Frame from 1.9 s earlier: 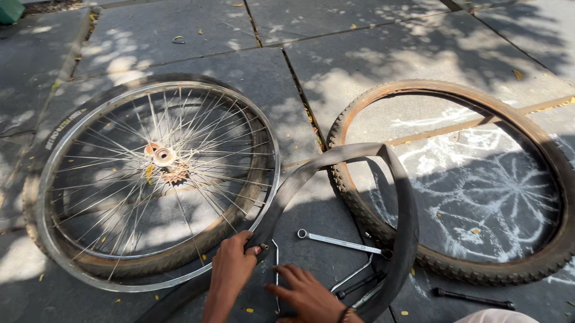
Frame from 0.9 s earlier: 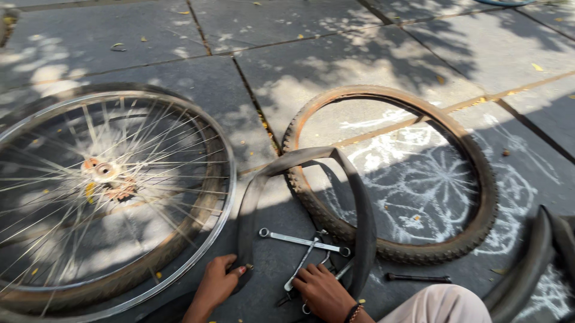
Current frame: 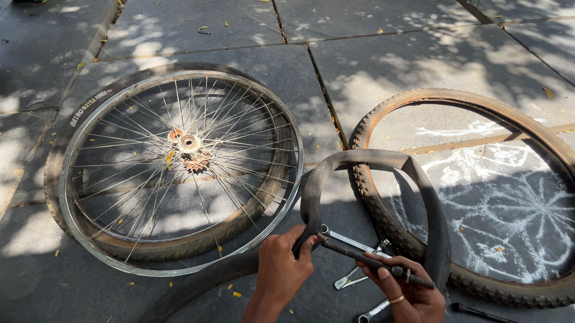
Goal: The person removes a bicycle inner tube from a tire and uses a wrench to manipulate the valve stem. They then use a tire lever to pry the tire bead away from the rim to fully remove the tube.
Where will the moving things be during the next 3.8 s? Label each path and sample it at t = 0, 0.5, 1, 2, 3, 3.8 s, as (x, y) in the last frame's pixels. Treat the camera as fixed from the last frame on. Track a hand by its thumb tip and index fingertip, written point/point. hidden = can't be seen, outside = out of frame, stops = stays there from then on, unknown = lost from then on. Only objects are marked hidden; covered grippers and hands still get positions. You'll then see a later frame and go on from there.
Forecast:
black rubber inner tube: (311, 196) (307, 194) (298, 203) stops
dark threaded axle with nut: (377, 263) (365, 263) (360, 272) (366, 285) (321, 256) (291, 284)
silver double-ended ring spanner: (352, 242) (352, 242) (352, 242) (352, 242) (350, 247) (380, 238)
left hand: (314, 238)/(308, 236) (309, 238)/(305, 230) (302, 294)/(323, 268) (339, 303)/(331, 313) (310, 264)/(306, 284) (294, 274)/(292, 274)
right hand: (387, 270)/(385, 261) (376, 272)/(379, 256) (367, 272)/(366, 259) (375, 290)/(358, 273) (380, 271)/(381, 254) (390, 277)/(397, 267)

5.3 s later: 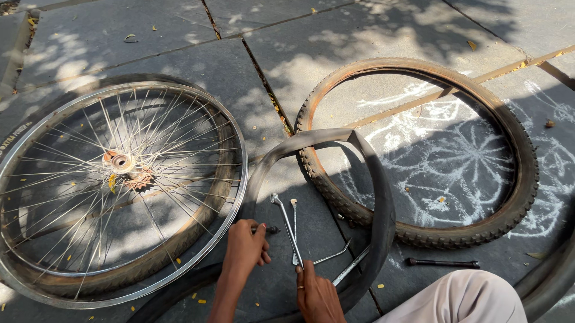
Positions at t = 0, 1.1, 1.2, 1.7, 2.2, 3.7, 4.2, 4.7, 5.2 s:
dark threaded axle with nut: (259, 229) (253, 237) (254, 236) (253, 235) (253, 234) (249, 244) (249, 241) (247, 247) (251, 246)
silver double-ended ring spanner: (288, 229) (295, 229) (287, 240) (285, 241) (282, 229) (276, 243) (275, 231) (273, 245) (279, 229)
left hand: (265, 226)/(267, 239) (254, 231)/(257, 248) (254, 231)/(257, 247) (253, 231)/(256, 243) (252, 229)/(256, 245) (253, 245)/(254, 239) stops
right hand: (300, 270)/(302, 272) (298, 277)/(301, 273) (296, 281)/(299, 279) (294, 278)/(297, 278) (287, 271)/(290, 270) (284, 277)/(288, 279) (282, 275)/(287, 272) (281, 277)/(287, 277) (285, 273)/(289, 271)

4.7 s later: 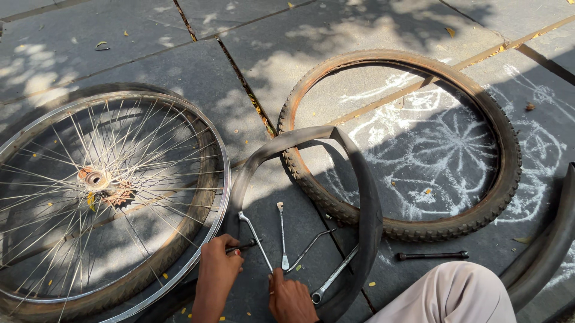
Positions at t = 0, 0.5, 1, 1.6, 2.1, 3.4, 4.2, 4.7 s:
dark threaded axle with nut: (231, 249) (235, 247) (230, 246) (229, 243) (229, 243) (244, 243) (241, 244) (238, 244)
silver double-ended ring spanner: (259, 244) (264, 228) (255, 242) (257, 233) (256, 240) (268, 220) (263, 224) (264, 235)
left hand: (239, 248)/(238, 241) (236, 251)/(237, 244) (236, 247)/(237, 243) (236, 242)/(237, 244) (233, 240)/(235, 243) (245, 239)/(249, 250) (242, 241)/(246, 253) (240, 240)/(243, 253)
right hand: (269, 276)/(275, 276) (272, 272)/(277, 269) (267, 276)/(273, 276) (265, 273)/(270, 273) (265, 269)/(270, 273) (275, 263)/(276, 260) (271, 265)/(275, 265) (270, 265)/(277, 269)

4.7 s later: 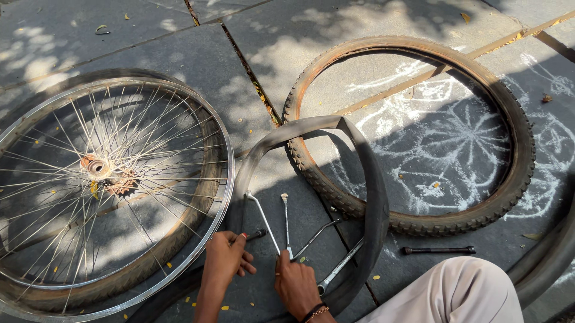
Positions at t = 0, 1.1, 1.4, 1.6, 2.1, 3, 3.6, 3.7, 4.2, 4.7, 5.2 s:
dark threaded axle with nut: (243, 238) (244, 235) (244, 235) (240, 235) (241, 235) (244, 232) (251, 224) (251, 224) (266, 231) (300, 261) (293, 257)
silver double-ended ring spanner: (269, 229) (268, 222) (261, 230) (260, 214) (259, 223) (319, 229) (312, 235) stops
left hand: (244, 234)/(248, 246) (240, 240)/(235, 241) (238, 240)/(232, 243) (237, 241)/(232, 249) (236, 242)/(230, 246) (229, 243)/(228, 241) (234, 238)/(237, 234) (233, 239)/(237, 235) (244, 244)/(251, 243) (268, 267)/(272, 263) (262, 262)/(264, 257)
right hand: (274, 259)/(281, 263) (279, 258)/(284, 253) (272, 262)/(277, 261) (274, 258)/(277, 252) (277, 262)/(282, 256) (317, 242)/(321, 236) unknown

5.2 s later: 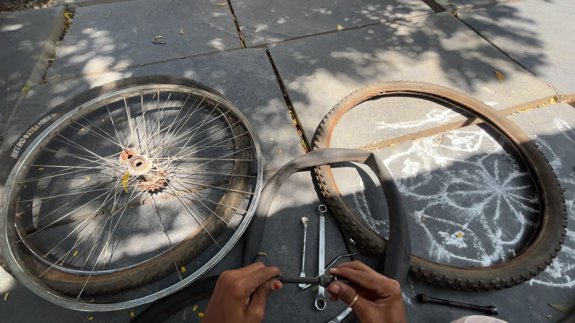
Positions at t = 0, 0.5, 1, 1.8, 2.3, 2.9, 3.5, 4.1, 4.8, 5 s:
dark threaded axle with nut: (305, 280) (261, 266) (255, 262) (213, 257) (198, 262) (254, 264) (244, 262) (245, 263) (250, 261) (251, 260)
silver double-ended ring spanner: (322, 257) (322, 255) (328, 249) (343, 258) (338, 267) (311, 274) (273, 258) (274, 260) (283, 240) (272, 256)
left hand: (275, 279)/(278, 274) (255, 266)/(252, 277) (250, 260)/(246, 285) (208, 259)/(199, 268) (186, 267)/(180, 273) (249, 262)/(246, 286) (245, 260)/(241, 272) (245, 263)/(245, 268) stops
right hand: (335, 283)/(331, 273) (316, 281)/(337, 279) (332, 274)/(334, 268) (349, 287)/(352, 276) (344, 292)/(343, 284) (325, 310)/(327, 292) (285, 297)/(289, 278) (287, 294)/(294, 299) (290, 285)/(296, 288) (283, 289)/(291, 291)

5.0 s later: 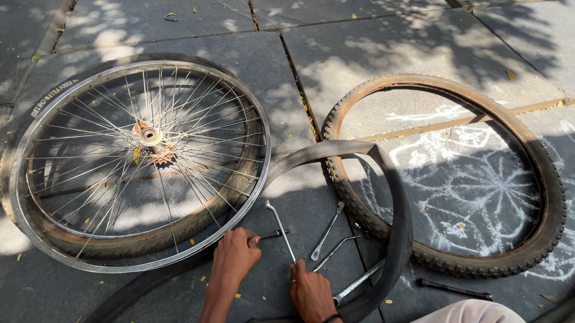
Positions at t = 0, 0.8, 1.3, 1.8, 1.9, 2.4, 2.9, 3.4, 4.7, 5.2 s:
dark threaded axle with nut: (263, 237) (258, 238) (260, 237) (260, 236) (261, 236) (280, 226) (291, 233) (280, 229) (259, 213) (246, 209)
silver double-ended ring spanner: (283, 233) (283, 228) (295, 228) (286, 220) (280, 228) (313, 234) (314, 223) (314, 223) (309, 228) (326, 195)
left hand: (255, 239)/(255, 240) (254, 242)/(253, 242) (253, 242)/(251, 241) (254, 242)/(251, 240) (254, 242)/(252, 241) (257, 234)/(264, 235) (267, 234)/(273, 232) (268, 223)/(271, 210) (244, 207)/(250, 205) (226, 207)/(233, 203)
right hand: (292, 265)/(299, 268) (291, 265)/(297, 265) (297, 260)/(302, 267) (291, 264)/(297, 265) (290, 265)/(296, 265) (324, 248)/(327, 248) (325, 232)/(317, 229) (317, 245)/(313, 233) (312, 263)/(320, 256) (325, 239)/(323, 230)

